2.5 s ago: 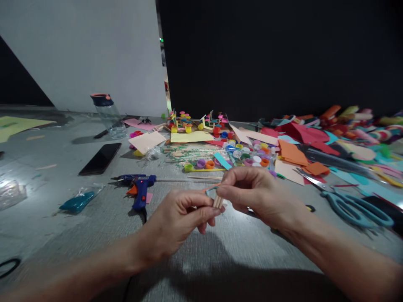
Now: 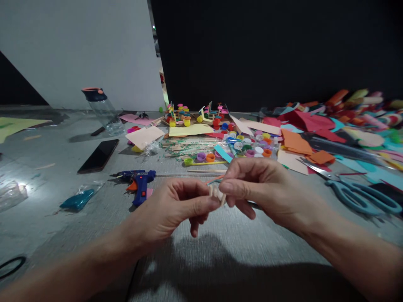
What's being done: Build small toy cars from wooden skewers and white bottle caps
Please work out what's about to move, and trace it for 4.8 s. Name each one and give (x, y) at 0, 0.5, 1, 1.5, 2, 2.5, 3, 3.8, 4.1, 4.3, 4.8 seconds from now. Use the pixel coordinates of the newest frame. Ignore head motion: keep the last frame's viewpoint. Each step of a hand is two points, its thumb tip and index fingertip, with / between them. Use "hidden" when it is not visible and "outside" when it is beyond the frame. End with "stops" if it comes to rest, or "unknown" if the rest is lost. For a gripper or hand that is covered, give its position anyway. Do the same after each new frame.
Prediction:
yellow and black snips: (317, 200) (317, 200) (317, 200) (280, 208) (293, 208) (258, 212) (260, 212) (269, 206) (255, 221) (254, 224) (257, 224)
left hand: (223, 201)/(218, 213) (219, 191)/(215, 210) (219, 197)/(230, 212) (220, 199)/(227, 206) (227, 202)/(225, 212) (221, 194)/(214, 201) (226, 199)/(219, 208) (226, 200)/(213, 200) (225, 197)/(216, 198) (224, 200)/(216, 199) (222, 201)/(216, 198)
right hand: (217, 184)/(229, 196) (229, 220)/(215, 223) (249, 188)/(240, 178) (294, 224)/(284, 202) (297, 224)/(286, 188) (268, 224)/(256, 192) (268, 222)/(259, 192) (275, 226)/(263, 192) (272, 249)/(248, 207) (270, 256)/(243, 214) (275, 249)/(254, 215)

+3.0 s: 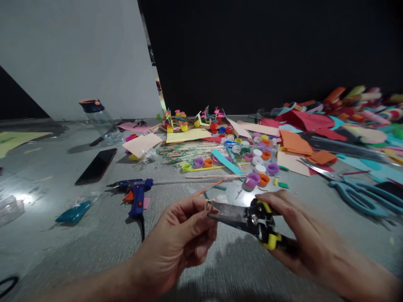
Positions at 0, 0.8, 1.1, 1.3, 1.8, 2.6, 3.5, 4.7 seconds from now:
small bundle of short wooden skewer pieces: (209, 208) (208, 207) (202, 209) (203, 210) (204, 211) (205, 209) (207, 209) (225, 231)
yellow and black snips: (258, 221) (267, 215) (253, 232) (252, 235) (255, 236) (256, 235) (260, 228) hidden
left hand: (219, 211)/(214, 219) (219, 212)/(206, 212) (217, 209)/(208, 210) (216, 213)/(208, 212) (215, 213)/(209, 211) (217, 214)/(211, 212) (222, 214)/(211, 215) (227, 230)/(241, 230)
right hand: (269, 231)/(257, 200) (276, 236)/(261, 199) (273, 261)/(246, 217) (272, 270)/(241, 224) (277, 262)/(252, 225) (275, 257)/(251, 230) (274, 247)/(250, 218) unknown

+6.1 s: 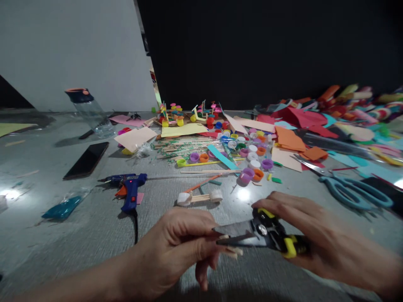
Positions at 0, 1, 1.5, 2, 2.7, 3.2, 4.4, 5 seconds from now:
small bundle of short wooden skewer pieces: (232, 250) (227, 234) (221, 221) (205, 196) (207, 189) (204, 194) (200, 178) (204, 182)
yellow and black snips: (268, 231) (258, 224) (254, 216) (279, 208) (299, 205) stops
left hand: (233, 245)/(242, 275) (227, 228)/(221, 255) (222, 217)/(225, 229) (204, 193)/(204, 202) (212, 185)/(212, 194) (209, 194)/(195, 208) (210, 172)/(207, 191) (216, 186)/(210, 208)
right hand: (276, 242)/(257, 208) (275, 235)/(249, 207) (268, 222)/(249, 205) (285, 218)/(275, 199) (215, 190)/(219, 199) (209, 193)/(213, 202) (203, 193)/(210, 208) (207, 196)/(218, 201)

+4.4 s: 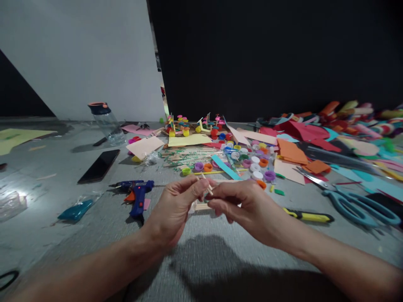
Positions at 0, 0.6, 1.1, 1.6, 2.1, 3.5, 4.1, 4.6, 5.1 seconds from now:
small bundle of short wooden skewer pieces: (207, 186) (210, 190) (214, 197) (219, 204) (218, 208) (220, 203) (207, 190) (199, 188) (203, 191)
yellow and black snips: (298, 216) (298, 216) (298, 216) (298, 216) (298, 216) (285, 222) (245, 192) (239, 192) (245, 193)
left hand: (216, 181)/(214, 199) (221, 195)/(215, 214) (226, 211)/(230, 225) (226, 210)/(226, 222) unknown
right hand: (209, 200)/(215, 215) (213, 203)/(223, 208) (215, 206)/(220, 215) (216, 198)/(223, 206) (211, 204)/(224, 214) (311, 240)/(288, 217) (259, 203)/(248, 179) (254, 198)/(246, 188) (256, 205)/(246, 182)

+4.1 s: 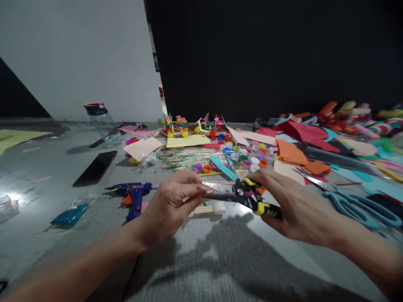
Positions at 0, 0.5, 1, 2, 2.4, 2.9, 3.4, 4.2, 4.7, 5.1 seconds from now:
small bundle of short wooden skewer pieces: (207, 194) (198, 192) (202, 195) (203, 193) (207, 194) (200, 181) (221, 210) (219, 211) (223, 209) (223, 209)
yellow and black snips: (246, 195) (239, 195) (245, 197) (248, 200) (256, 189) (266, 206) (284, 237) stops
left hand: (207, 195)/(216, 197) (209, 199)/(212, 207) (212, 202)/(216, 209) (210, 201)/(213, 206) (214, 198)/(217, 206) (209, 183)/(215, 190) (233, 217)/(236, 229) (227, 218)/(235, 228) (226, 219)/(223, 237) (226, 220)/(222, 240)
right hand: (260, 207)/(248, 182) (255, 201)/(247, 191) (257, 209)/(246, 185) (258, 211)/(250, 193) (261, 205)/(253, 188) unknown

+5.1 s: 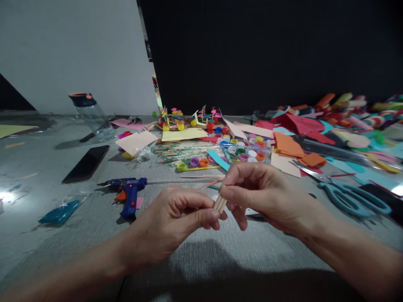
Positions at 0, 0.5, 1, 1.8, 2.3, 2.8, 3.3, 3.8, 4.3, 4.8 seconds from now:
small bundle of short wooden skewer pieces: (220, 203) (215, 205) (212, 204) (210, 206) (209, 197) (199, 186) (195, 182) (189, 180) (188, 174) (185, 168)
left hand: (222, 214)/(219, 235) (219, 212)/(225, 223) (217, 214)/(214, 234) (215, 211)/(212, 226) (213, 200)/(209, 217) (204, 191)/(203, 203) (199, 189)/(199, 201) (189, 183)/(184, 194) (189, 180)/(185, 187) (187, 170)/(188, 166)
right hand: (218, 192)/(228, 198) (210, 200)/(223, 203) (211, 203)/(216, 209) (205, 203)/(217, 213) (209, 195)/(218, 205) (200, 184)/(210, 195) (197, 184)/(209, 194) (185, 181)/(190, 185) (189, 174)/(191, 172) (185, 175)/(181, 169)

